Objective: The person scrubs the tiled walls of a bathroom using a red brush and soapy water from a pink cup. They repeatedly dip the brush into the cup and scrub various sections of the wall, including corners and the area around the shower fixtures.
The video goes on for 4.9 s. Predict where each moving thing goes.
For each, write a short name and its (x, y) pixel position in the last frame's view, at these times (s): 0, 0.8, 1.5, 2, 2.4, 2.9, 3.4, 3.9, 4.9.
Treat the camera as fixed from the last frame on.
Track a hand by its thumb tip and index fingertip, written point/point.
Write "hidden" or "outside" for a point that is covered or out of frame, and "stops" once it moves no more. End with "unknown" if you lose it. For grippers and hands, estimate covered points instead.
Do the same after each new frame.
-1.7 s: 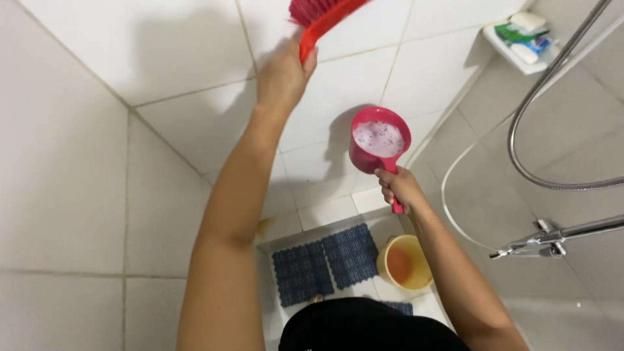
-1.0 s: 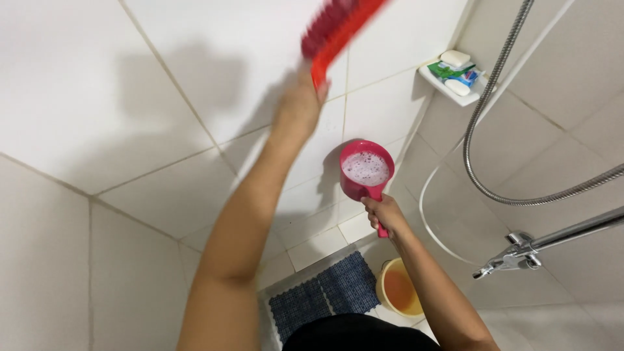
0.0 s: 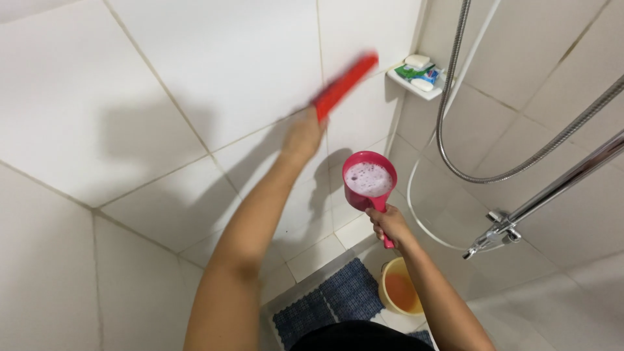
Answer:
red scrub brush: (339, 91) (358, 191) (305, 15) outside outside (368, 24) (127, 63) (298, 121) (340, 143)
pink cup with handle: (370, 181) (366, 190) (366, 161) (368, 151) (369, 143) (369, 150) (329, 171) (328, 199) (365, 203)
left hand: (326, 118)/(315, 113) (340, 193)/(336, 191) (300, 64)/(286, 38) (352, 17)/outside outside (347, 54)/(334, 32) (172, 115)/(147, 108) (285, 149)/(275, 125) (328, 171)/(322, 152)
right hand: (368, 209)/(374, 214) (367, 219)/(371, 224) (369, 191)/(375, 195) (372, 179)/(380, 185) (372, 175)/(379, 179) (372, 178)/(377, 181) (332, 201)/(339, 204) (332, 227)/(340, 232) (367, 233)/(371, 235)

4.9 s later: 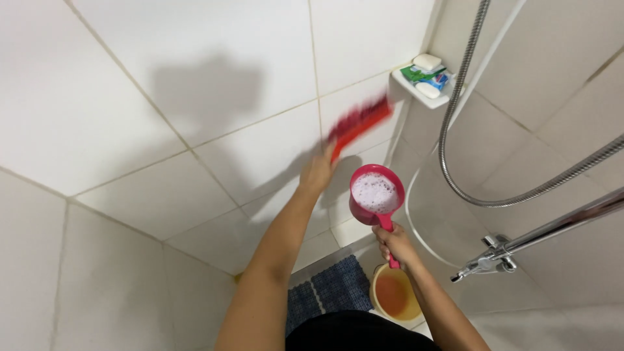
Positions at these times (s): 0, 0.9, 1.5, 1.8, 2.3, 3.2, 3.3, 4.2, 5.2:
red scrub brush: (353, 129) (294, 139) (255, 158) (241, 163) (269, 175) (318, 176) (327, 199) (337, 157) (394, 139)
pink cup with handle: (375, 195) (370, 198) (316, 211) (313, 204) (315, 210) (362, 211) (358, 213) (373, 188) (427, 182)
left hand: (339, 158)/(333, 137) (277, 166)/(268, 147) (239, 184)/(228, 169) (232, 190)/(224, 195) (255, 197)/(246, 202) (302, 190)/(293, 195) (306, 205)/(297, 208) (325, 169)/(318, 163) (386, 154)/(376, 150)
right hand: (375, 226)/(380, 229) (373, 232)/(377, 234) (326, 240)/(334, 245) (323, 239)/(334, 243) (324, 242)/(329, 244) (365, 243)/(369, 247) (362, 245)/(366, 247) (373, 216)/(377, 220) (428, 210)/(432, 213)

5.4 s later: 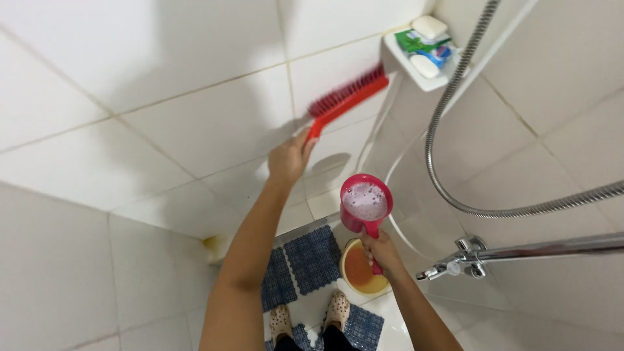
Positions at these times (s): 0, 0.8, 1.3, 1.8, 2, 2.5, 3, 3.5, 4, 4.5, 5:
red scrub brush: (339, 106) (37, 62) (143, 121) (144, 138) (72, 162) (135, 170) (116, 186) (85, 163) (169, 197) (194, 214) outside
pink cup with handle: (366, 203) (251, 191) (200, 199) (197, 199) (193, 206) (188, 210) (185, 213) (208, 203) (225, 206) (219, 218) (187, 202)
left hand: (315, 140)/(309, 132) (47, 129)/(67, 126) (144, 172)/(149, 170) (151, 182)/(154, 178) (108, 187)/(118, 183) (131, 205)/(136, 201) (132, 206)/(148, 199) (100, 187)/(122, 180) (156, 218)/(154, 212) (163, 224)/(157, 219) outside
right hand: (362, 236)/(366, 238) (259, 229)/(268, 231) (215, 230)/(224, 233) (212, 228)/(221, 231) (208, 236)/(219, 243) (207, 243)/(219, 247) (202, 245)/(213, 248) (218, 238)/(227, 243) (233, 239)/(241, 241) (236, 246)/(247, 248) (207, 234)/(215, 234)

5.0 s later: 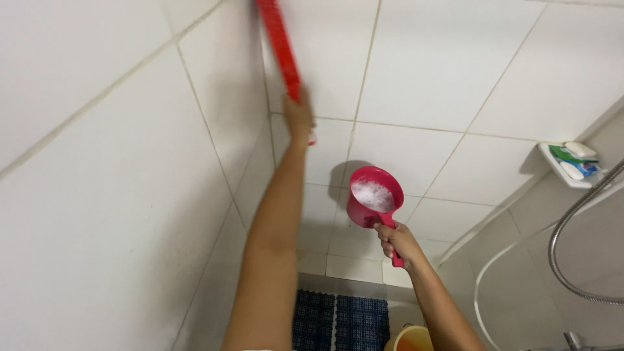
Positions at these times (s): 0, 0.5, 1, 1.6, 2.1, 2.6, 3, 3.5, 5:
red scrub brush: (284, 54) (274, 50) outside outside (390, 102) (423, 76) (450, 182) (473, 221) (467, 282)
pink cup with handle: (374, 198) (384, 200) (385, 184) (374, 163) (404, 207) (440, 250) (457, 253) (487, 270) (476, 293)
left hand: (304, 86)/(301, 96) (300, 85)/(295, 87) (336, 9)/(324, 7) (407, 41)/(390, 35) (367, 126)/(356, 118) (424, 95)/(411, 86) (429, 192)/(422, 179) (457, 235)/(446, 229) (453, 268)/(452, 269)
right hand: (376, 226)/(380, 230) (384, 231)/(389, 236) (388, 209)/(396, 217) (381, 194)/(390, 203) (399, 237)/(406, 246) (430, 277)/(434, 285) (449, 282)/(454, 287) (478, 296)/(481, 302) (459, 318)/(458, 333)

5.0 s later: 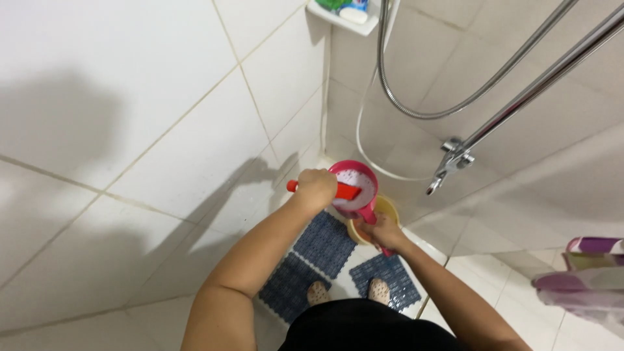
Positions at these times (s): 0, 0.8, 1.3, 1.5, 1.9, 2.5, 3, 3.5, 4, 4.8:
red scrub brush: (341, 190) (353, 190) (321, 180) (269, 147) (257, 189) (272, 165) (282, 75) (285, 138) (280, 168) (275, 204)
pink cup with handle: (353, 188) (362, 180) (342, 175) (328, 178) (315, 198) (318, 197) (320, 195) (320, 208) (320, 218) (325, 206)
left hand: (324, 190)/(324, 190) (340, 197)/(340, 196) (315, 202)/(310, 205) (270, 191)/(256, 177) (255, 213)/(244, 210) (269, 187)/(258, 181) (287, 101)/(273, 83) (281, 158)/(276, 144) (267, 194)/(267, 179) (275, 222)/(273, 211)
right hand: (358, 221)/(366, 230) (373, 218)/(374, 214) (352, 210)/(353, 208) (338, 212)/(342, 210) (325, 228)/(329, 229) (328, 228)/(331, 228) (330, 224)/(331, 224) (327, 229)/(331, 230) (330, 236)/(334, 237) (329, 226)/(333, 227)

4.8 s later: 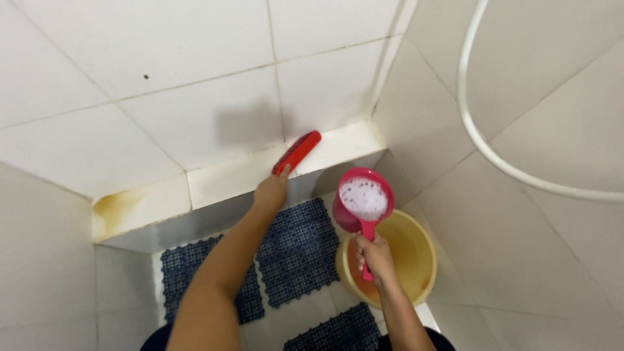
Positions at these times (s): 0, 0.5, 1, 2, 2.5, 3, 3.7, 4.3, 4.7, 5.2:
red scrub brush: (293, 157) (299, 151) outside outside outside outside (7, 187) (123, 178) (155, 286) (221, 322)
pink cup with handle: (364, 200) (360, 196) (298, 221) (236, 235) (195, 236) (197, 221) (172, 229) (235, 246) (275, 281) (260, 306)
left hand: (280, 181)/(286, 164) (288, 175)/(292, 164) outside outside outside outside (41, 187)/(75, 182) (148, 199)/(168, 204) (142, 336)/(150, 333) outside/(200, 346)
right hand: (354, 234)/(359, 238) (353, 234)/(353, 235) (307, 264)/(310, 269) (248, 283)/(250, 282) (209, 285)/(221, 289) (214, 268)/(228, 275) (195, 278)/(203, 286) (241, 296)/(242, 301) outside outside

